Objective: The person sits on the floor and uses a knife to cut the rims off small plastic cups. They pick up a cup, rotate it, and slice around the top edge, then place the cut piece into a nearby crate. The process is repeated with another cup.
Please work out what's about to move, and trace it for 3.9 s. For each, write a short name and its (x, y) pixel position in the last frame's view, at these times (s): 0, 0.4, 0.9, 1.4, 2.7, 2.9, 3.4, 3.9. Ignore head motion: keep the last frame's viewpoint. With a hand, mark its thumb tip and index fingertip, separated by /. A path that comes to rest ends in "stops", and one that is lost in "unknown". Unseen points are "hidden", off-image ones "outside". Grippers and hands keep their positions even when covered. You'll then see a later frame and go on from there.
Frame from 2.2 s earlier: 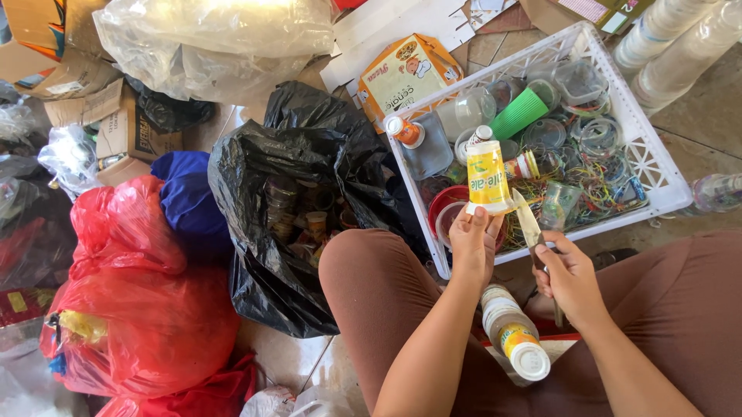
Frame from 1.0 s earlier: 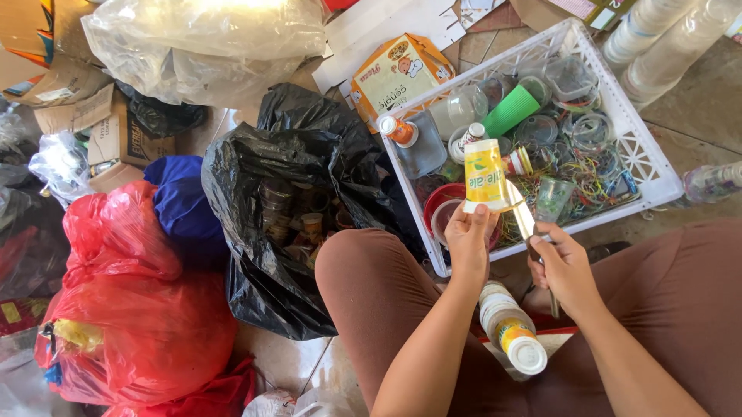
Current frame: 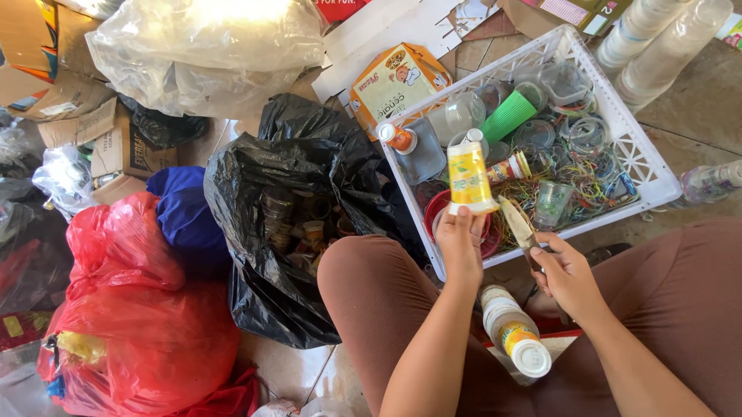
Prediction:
yellow and white plastic cup: (470, 180) (480, 181) (500, 187) (486, 185) (485, 192) (482, 193) (515, 205) (512, 204)
kitchen knife: (530, 246) (535, 253) (540, 245) (535, 249) (536, 247) (532, 250) (543, 249) (550, 264)
left hand: (463, 208)/(467, 196) (480, 210)/(465, 189) (501, 223)/(476, 193) (476, 214)/(462, 189) (489, 221)/(476, 212) (486, 220)/(475, 210) (528, 240)/(495, 221) (532, 242)/(492, 217)
right hand: (535, 252)/(529, 241) (542, 243)/(534, 257) (549, 240)/(537, 261) (539, 245)/(539, 251) (539, 244)/(538, 252) (533, 247)/(535, 266) (545, 245)/(550, 282) (554, 241)/(553, 284)

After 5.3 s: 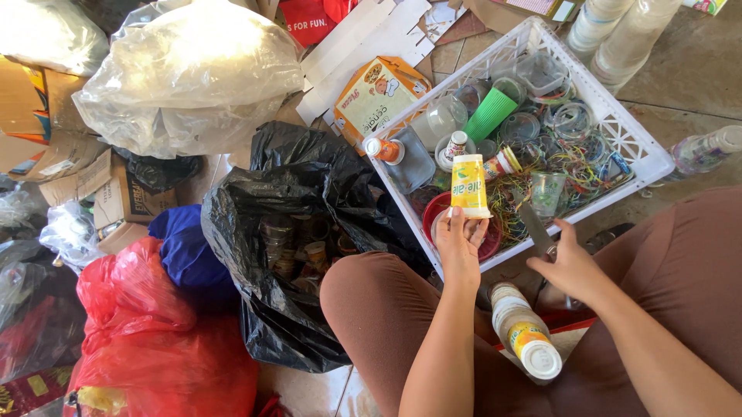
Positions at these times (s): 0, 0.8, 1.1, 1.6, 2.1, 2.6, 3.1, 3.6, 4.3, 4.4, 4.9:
yellow and white plastic cup: (468, 186) (468, 188) (472, 188) (525, 200) (529, 207) (512, 214) (523, 210) (520, 209) (490, 207) (492, 208) (520, 225)
kitchen knife: (545, 243) (564, 246) (572, 233) (568, 230) (564, 237) (572, 228) (578, 225) (566, 234) (555, 218) (553, 219) (563, 219)
left hand: (453, 209)/(457, 206) (452, 210)/(456, 207) (456, 208)/(458, 205) (515, 223)/(502, 213) (482, 214)/(508, 215) (490, 214)/(531, 218) (494, 216)/(538, 216) (491, 217)/(534, 225) (520, 236)/(506, 213) (524, 237)/(498, 208) (523, 244)/(496, 203)
right hand: (531, 262)/(560, 219) (540, 254)/(557, 225) (545, 238)/(561, 208) (535, 244)/(540, 238) (537, 244)/(544, 243) (547, 236)/(546, 233) (552, 229)/(554, 229) (543, 234)/(548, 235) (552, 227)/(542, 221) (552, 227)/(541, 223) (545, 238)/(548, 224)

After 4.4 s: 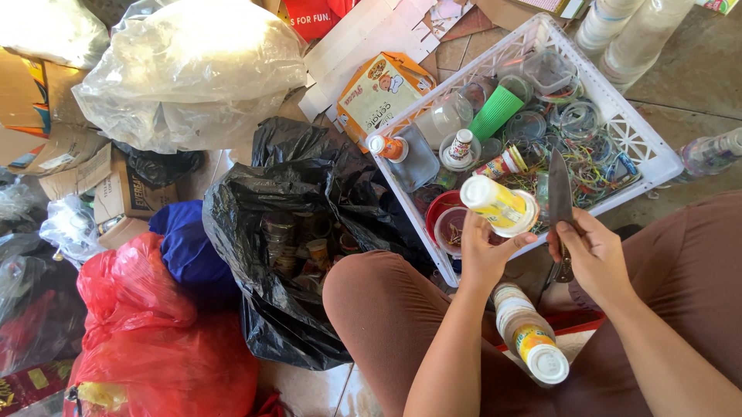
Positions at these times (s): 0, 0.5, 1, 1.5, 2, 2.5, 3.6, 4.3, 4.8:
yellow and white plastic cup: (500, 205) (529, 223) (511, 212) (508, 210) (468, 196) (514, 224) (523, 254) stops
kitchen knife: (561, 215) (572, 216) (573, 222) (569, 226) (612, 206) (579, 211) (572, 226) (555, 227) (559, 228)
left hand: (532, 235)/(505, 205) (531, 242)/(504, 200) (538, 246)/(506, 212) (529, 247)/(507, 217) (482, 227)/(479, 207) (489, 217)/(516, 235) (517, 245)/(526, 223) (498, 224)/(531, 223) (519, 233)/(530, 224)
right hand: (560, 224)/(549, 220) (553, 235)/(556, 221) (549, 241)/(556, 236) (541, 247)/(552, 242) (573, 218)/(590, 217) (550, 234)/(554, 223) (590, 212)/(568, 229) (564, 224)/(546, 229) (569, 219)/(554, 222)

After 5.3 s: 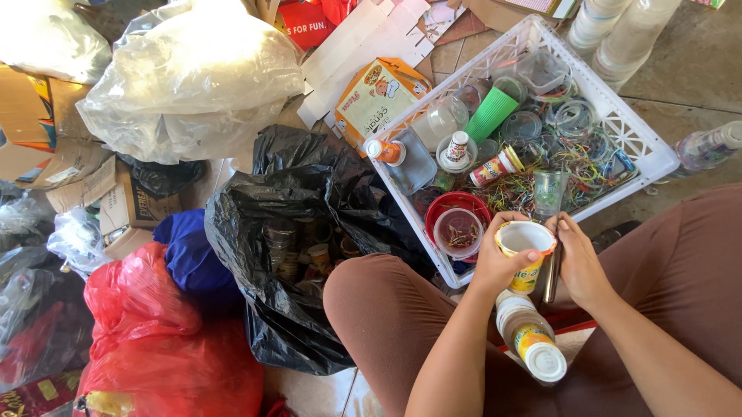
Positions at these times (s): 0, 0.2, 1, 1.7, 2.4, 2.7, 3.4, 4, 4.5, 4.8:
yellow and white plastic cup: (524, 254) (522, 252) (497, 241) (518, 249) (511, 247) (514, 248) (519, 252) (511, 246) (518, 245) (518, 247)
kitchen knife: (554, 241) (552, 240) (527, 230) (551, 240) (545, 242) (547, 240) (550, 244) (548, 233) stops
left hand: (538, 254)/(524, 222) (536, 252)/(521, 220) (505, 234)/(488, 210) (546, 256)/(506, 222) (534, 248)/(499, 220) (517, 242)/(500, 207) (525, 243)/(511, 219) (524, 244)/(502, 210) (535, 255)/(514, 211) (535, 255)/(516, 211)
right hand: (562, 221)/(549, 235) (557, 225)/(543, 236) (536, 237)/(520, 241) (557, 228)/(544, 234) (548, 233)/(531, 234) (549, 230)/(531, 234) (554, 231)/(537, 242) (564, 224)/(540, 230) (569, 222)/(540, 221) (569, 221)/(543, 224)

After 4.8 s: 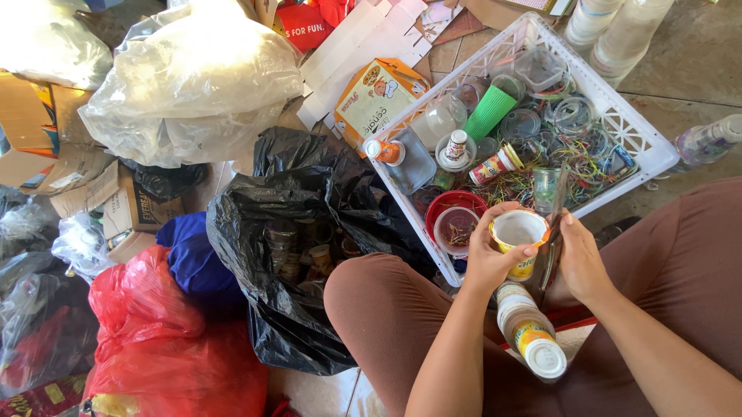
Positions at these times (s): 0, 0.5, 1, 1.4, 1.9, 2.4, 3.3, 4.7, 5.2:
yellow and white plastic cup: (519, 242) (518, 245) (507, 238) (510, 249) (512, 255) (512, 250) (500, 248) (477, 215) (451, 217)
kitchen knife: (555, 227) (551, 232) (550, 227) (559, 221) (559, 222) (564, 213) (536, 230) (537, 221) (533, 223)
left hand: (536, 249)/(516, 207) (534, 244)/(515, 212) (518, 232)/(499, 205) (497, 213)/(505, 212) (507, 216)/(517, 223) (506, 221)/(518, 220) (474, 211)/(506, 211) (477, 210)/(494, 218) (452, 205)/(463, 205)
right hand: (571, 215)/(545, 219) (560, 219)/(536, 233) (559, 219)/(542, 241) (553, 217)/(550, 215) (534, 233)/(533, 227) (538, 231)/(541, 221) (553, 250)/(538, 228) (548, 239)/(544, 217) (546, 240)/(542, 221)

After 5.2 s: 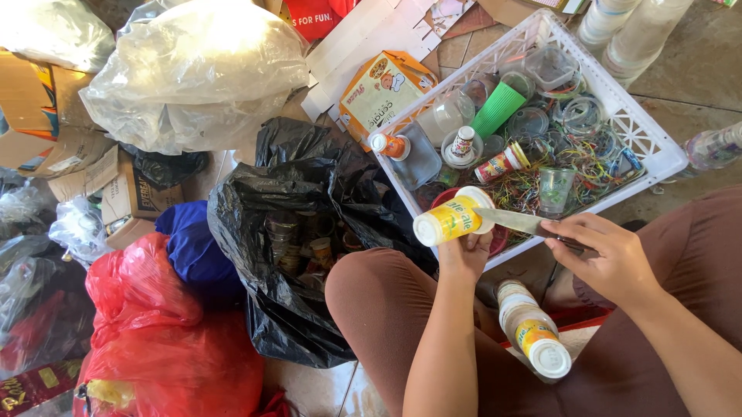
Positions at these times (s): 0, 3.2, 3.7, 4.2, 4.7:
yellow and white plastic cup: (454, 217) (361, 269) (391, 270) (381, 282) (388, 290)
kitchen knife: (538, 226) (506, 193) (518, 207) (539, 223) (544, 225)
left hand: (456, 205)/(467, 205) (334, 258)/(349, 251) (362, 257)/(377, 258) (358, 275)/(373, 269) (359, 274)/(379, 278)
right hand: (550, 243)/(546, 224) (531, 210)/(522, 189) (540, 225)/(533, 212) (565, 236)/(558, 226) (569, 238)/(563, 228)

